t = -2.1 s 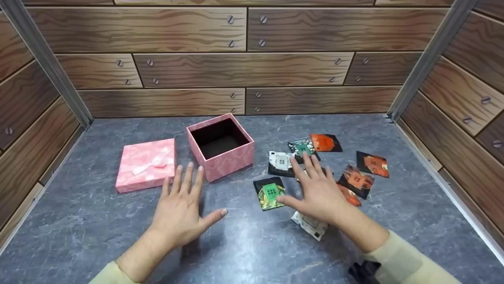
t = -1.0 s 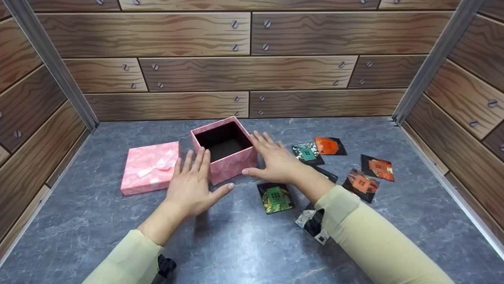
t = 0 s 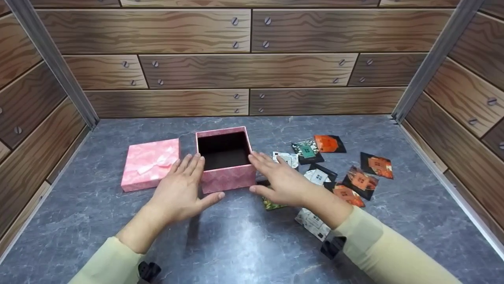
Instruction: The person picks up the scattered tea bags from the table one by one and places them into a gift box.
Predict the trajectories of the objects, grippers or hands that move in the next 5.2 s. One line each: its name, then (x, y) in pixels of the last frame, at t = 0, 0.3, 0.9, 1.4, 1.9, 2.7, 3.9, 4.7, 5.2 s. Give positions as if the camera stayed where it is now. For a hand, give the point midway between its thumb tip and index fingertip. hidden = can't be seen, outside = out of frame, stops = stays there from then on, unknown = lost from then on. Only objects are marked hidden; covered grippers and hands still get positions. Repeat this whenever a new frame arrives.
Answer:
open pink gift box: (225, 159) (226, 167) (229, 182) (233, 191) (238, 197) stops
left hand: (221, 178) (221, 188) (222, 209) (225, 219) (229, 227) (227, 213) (230, 193) unknown
right hand: (258, 175) (259, 185) (266, 206) (272, 218) (277, 226) (285, 218) (379, 155) (386, 159) (384, 161)

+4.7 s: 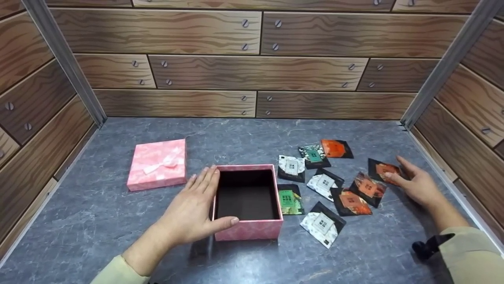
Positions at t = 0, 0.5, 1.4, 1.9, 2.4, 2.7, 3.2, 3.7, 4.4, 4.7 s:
orange and black tea bag: (383, 170) (384, 170) (388, 170) (397, 173) (376, 150) (341, 143) (292, 156) (247, 180) (231, 197) (230, 199)
right hand: (394, 167) (392, 168) (391, 169) (402, 166) (384, 148) (353, 144) (304, 157) (260, 182) (240, 198) (239, 201)

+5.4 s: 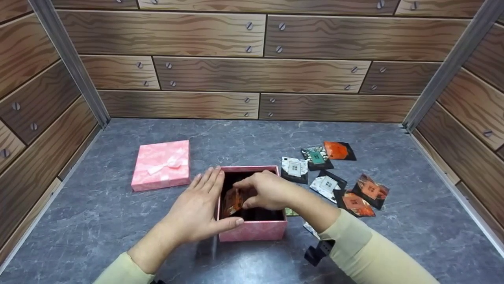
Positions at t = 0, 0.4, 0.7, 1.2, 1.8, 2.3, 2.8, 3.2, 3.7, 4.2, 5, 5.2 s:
copper and black tea bag: (370, 191) (370, 191) (370, 191) (370, 191) (370, 191) (370, 189) (370, 189) (370, 189) (371, 189) (373, 187) (380, 182) (380, 181)
right hand: (247, 198) (256, 184) (280, 165) (357, 150) (380, 177) (378, 186) (377, 187) (376, 188) (375, 187) (376, 185) (386, 177) (386, 177)

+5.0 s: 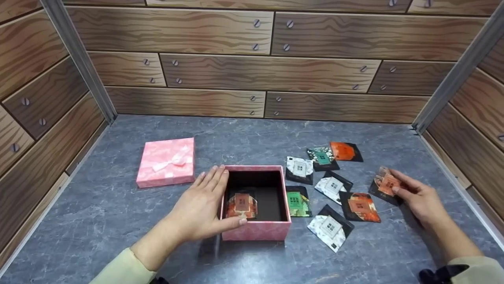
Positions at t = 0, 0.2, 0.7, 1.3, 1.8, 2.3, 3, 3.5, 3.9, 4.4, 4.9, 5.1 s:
copper and black tea bag: (387, 185) (387, 184) (385, 170) (349, 156) (305, 161) (272, 172) (256, 184) (248, 189) (245, 191) (244, 194) (243, 197) (242, 198)
right hand: (393, 180) (394, 180) (395, 170) (364, 161) (320, 163) (286, 172) (268, 182) (257, 189) (253, 192) (254, 195) stops

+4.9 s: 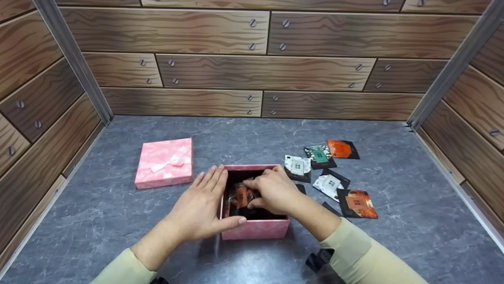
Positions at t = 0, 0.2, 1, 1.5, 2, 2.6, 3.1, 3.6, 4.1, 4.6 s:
right hand: (253, 198) (252, 197) (261, 174) (323, 151) (358, 167) (358, 190) (356, 195) stops

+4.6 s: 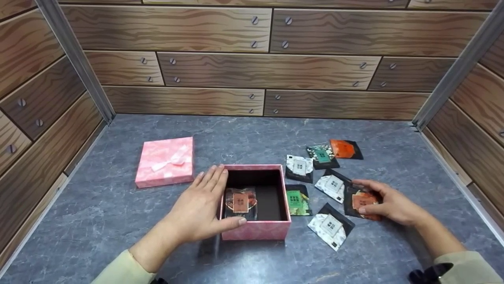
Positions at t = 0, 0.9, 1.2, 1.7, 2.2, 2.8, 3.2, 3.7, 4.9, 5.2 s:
orange and black tea bag: (362, 203) (365, 205) (365, 199) (367, 195) (369, 189) (356, 176) (333, 168) (303, 168) (251, 189) (246, 191)
right hand: (359, 196) (367, 197) (371, 193) (375, 191) (381, 182) (365, 170) (346, 167) (317, 167) (264, 185) (257, 187)

